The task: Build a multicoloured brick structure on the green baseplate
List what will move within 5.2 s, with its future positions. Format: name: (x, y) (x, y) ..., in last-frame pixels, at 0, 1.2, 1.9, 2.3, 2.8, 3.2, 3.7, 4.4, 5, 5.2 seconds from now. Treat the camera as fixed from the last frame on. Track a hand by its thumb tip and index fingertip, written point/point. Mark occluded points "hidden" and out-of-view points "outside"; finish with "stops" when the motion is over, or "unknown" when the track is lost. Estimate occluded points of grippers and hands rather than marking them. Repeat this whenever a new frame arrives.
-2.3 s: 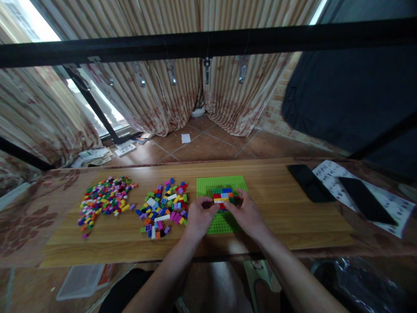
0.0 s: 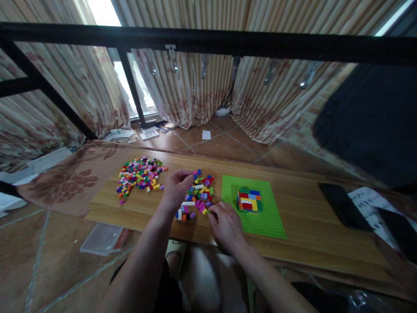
left hand: (198, 176)/(196, 177) (239, 208)/(236, 201) (237, 204)/(237, 196) (242, 206)/(241, 198) (243, 205)/(239, 197) (246, 204)/(240, 196) (238, 195)/(234, 189) (238, 208)/(245, 200) (215, 188)/(222, 188) (192, 181)/(197, 183)
right hand: (211, 214)/(208, 215) (235, 212)/(230, 199) (246, 207)/(241, 201) (246, 208)/(241, 201) (259, 200)/(260, 191) (257, 203)/(259, 193) (274, 199)/(269, 190) (265, 197)/(262, 190) (235, 203)/(242, 186) (235, 203)/(241, 187)

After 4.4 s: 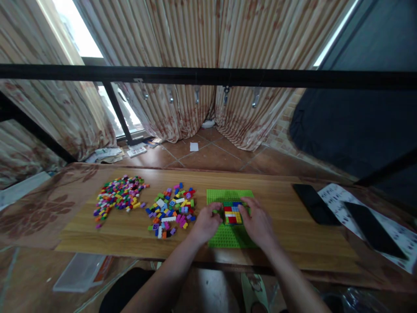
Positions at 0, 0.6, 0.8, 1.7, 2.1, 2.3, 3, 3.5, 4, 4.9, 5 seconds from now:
long white brick: (169, 219) (169, 219) (169, 219) (169, 219) (172, 220) (172, 218) (200, 201) (227, 198) (235, 198) stops
left hand: (219, 219)/(225, 210) (194, 202)/(201, 201) (171, 197)/(177, 198) (157, 210)/(160, 205) (165, 223)/(170, 220) (167, 222)/(170, 222) (202, 207)/(199, 210) (230, 196)/(227, 195) (234, 196)/(234, 193) (228, 199)/(231, 202) (228, 199)/(231, 202)
right hand: (242, 205)/(240, 198) (216, 214)/(222, 197) (215, 215)/(221, 198) (224, 206)/(225, 199) (233, 202)/(231, 196) (242, 198)/(238, 194) (250, 197)/(245, 193) (237, 205)/(234, 199) (240, 204)/(236, 200) (243, 202)/(236, 200) (242, 201)/(236, 200)

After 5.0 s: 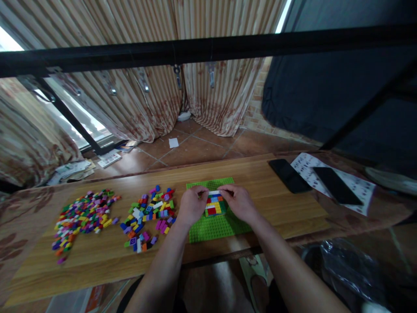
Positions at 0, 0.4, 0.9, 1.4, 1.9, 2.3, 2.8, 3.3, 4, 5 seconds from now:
left hand: (206, 193)/(211, 195) (207, 193)/(212, 196) (207, 194)/(212, 195) (207, 195)/(212, 195) (209, 198)/(213, 196) (210, 198)/(214, 198) (208, 199)/(210, 198) (173, 199)/(179, 198) (170, 208)/(173, 205) (142, 208)/(152, 199)
right hand: (221, 191)/(216, 191) (220, 190)/(216, 191) (220, 190)/(216, 193) (219, 191)/(217, 193) (219, 194)/(219, 194) (219, 193)/(218, 194) (218, 194)/(219, 194) (225, 189)/(225, 188) (223, 188)/(222, 187) (179, 227)/(173, 224)

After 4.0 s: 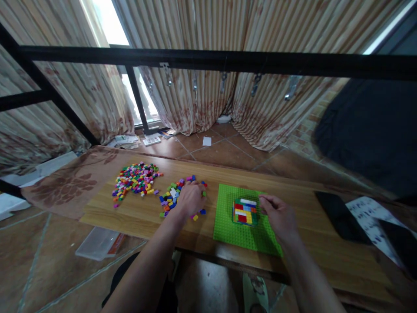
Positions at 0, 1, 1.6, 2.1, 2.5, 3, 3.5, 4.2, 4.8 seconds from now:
short white brick: (170, 219) (170, 219) (170, 219) (170, 222) (174, 218) (175, 212) (180, 213) (192, 207) (192, 207)
left hand: (203, 197)/(204, 196) (181, 188)/(190, 184) (174, 194)/(179, 193) (165, 188)/(169, 192) (156, 199)/(162, 199) (163, 200)/(169, 201) (166, 200)/(171, 204) (155, 195)/(160, 193) (162, 195)/(171, 193)
right hand: (260, 198)/(257, 198) (211, 217)/(206, 212) (199, 209)/(197, 203) (168, 241)/(159, 234) (165, 251)/(157, 236) (181, 219)/(177, 218) (183, 214)/(180, 215) (193, 209)/(191, 208) (192, 208)/(191, 206)

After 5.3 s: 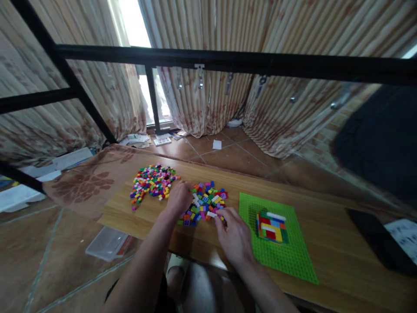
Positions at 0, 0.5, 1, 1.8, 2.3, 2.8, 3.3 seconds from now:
lime green brick: hidden (232, 207) (261, 209) (266, 211) (266, 214) stops
left hand: (189, 193)/(194, 192) (230, 207)/(235, 209) (262, 209)/(259, 210) (259, 208)/(261, 211) (266, 211)/(266, 211) (269, 211)/(268, 214) (268, 211)/(268, 215)
right hand: (220, 217)/(215, 215) (242, 217)/(235, 214) (278, 218)/(273, 213) (269, 218)/(264, 206) (271, 221)/(262, 207) (281, 216)/(270, 204) (284, 213)/(273, 208)

